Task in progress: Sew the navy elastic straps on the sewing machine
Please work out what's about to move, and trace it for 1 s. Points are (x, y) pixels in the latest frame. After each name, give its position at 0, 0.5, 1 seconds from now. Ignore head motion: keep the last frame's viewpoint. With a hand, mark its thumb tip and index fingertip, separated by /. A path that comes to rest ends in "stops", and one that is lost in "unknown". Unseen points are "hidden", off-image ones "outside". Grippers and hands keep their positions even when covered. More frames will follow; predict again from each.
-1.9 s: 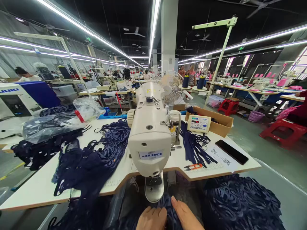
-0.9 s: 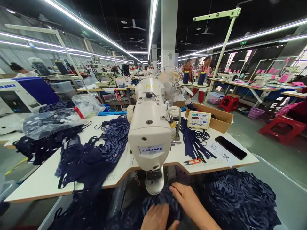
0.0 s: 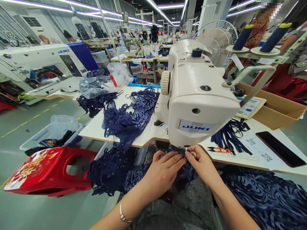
left hand: (176, 167)/(187, 160) (178, 163)/(182, 156) (177, 160)/(181, 153)
right hand: (186, 152)/(186, 153) (186, 147)/(187, 148) (185, 142)/(185, 145)

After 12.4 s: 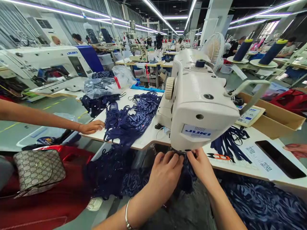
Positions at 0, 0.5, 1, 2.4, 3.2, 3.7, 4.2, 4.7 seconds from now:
navy patterned garment piece: (185, 176) (185, 175) (185, 175) (182, 150) (183, 164) (185, 175) (183, 179) (182, 177)
right hand: (187, 149)/(186, 148) (186, 148)/(184, 144) (186, 147)/(184, 145) (185, 147)/(186, 142) (182, 155)/(185, 157) (189, 153)/(188, 153) (187, 160)/(183, 158) (187, 150)/(186, 150)

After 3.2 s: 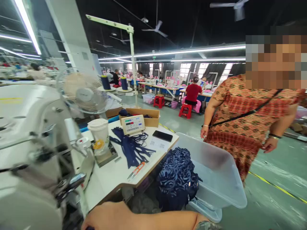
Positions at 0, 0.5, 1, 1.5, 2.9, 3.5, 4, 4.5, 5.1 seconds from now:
right hand: outside outside/(86, 229) outside (83, 228)/(86, 224) (84, 224)/(88, 220) (84, 222)/(90, 222) (84, 222)/(89, 219) (99, 227)/outside outside

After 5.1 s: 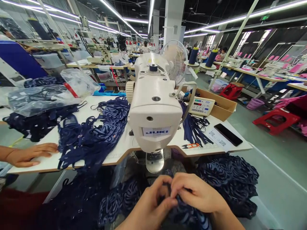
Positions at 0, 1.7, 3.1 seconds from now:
navy patterned garment piece: (182, 208) (151, 190) (149, 186)
left hand: (175, 200)/(174, 186) (159, 179)/(161, 171) (156, 178)/(162, 168)

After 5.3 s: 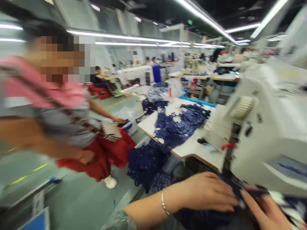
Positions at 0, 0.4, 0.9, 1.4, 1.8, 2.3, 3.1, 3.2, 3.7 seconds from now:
navy patterned garment piece: (218, 214) (219, 210) (219, 209) (226, 209) (232, 216) (229, 218) (233, 218) stops
navy elastic strap: (254, 194) (252, 190) (252, 189) (243, 187) (238, 184) hidden hidden hidden hidden
left hand: (232, 214)/(236, 206) (230, 202)/(242, 201) (233, 205)/(245, 202) (240, 206)/(247, 203) (242, 204)/(246, 197) (241, 204)/(242, 192) (244, 203)/(243, 188) (245, 203)/(243, 189) (243, 200)/(244, 190)
right hand: (240, 188)/(240, 187) (245, 187)/(244, 185) (246, 187)/(243, 182) (250, 183)/(246, 179) (247, 178)/(244, 174) (244, 176)/(238, 167) (240, 172)/(234, 161) (241, 172)/(234, 161) (241, 172)/(234, 165)

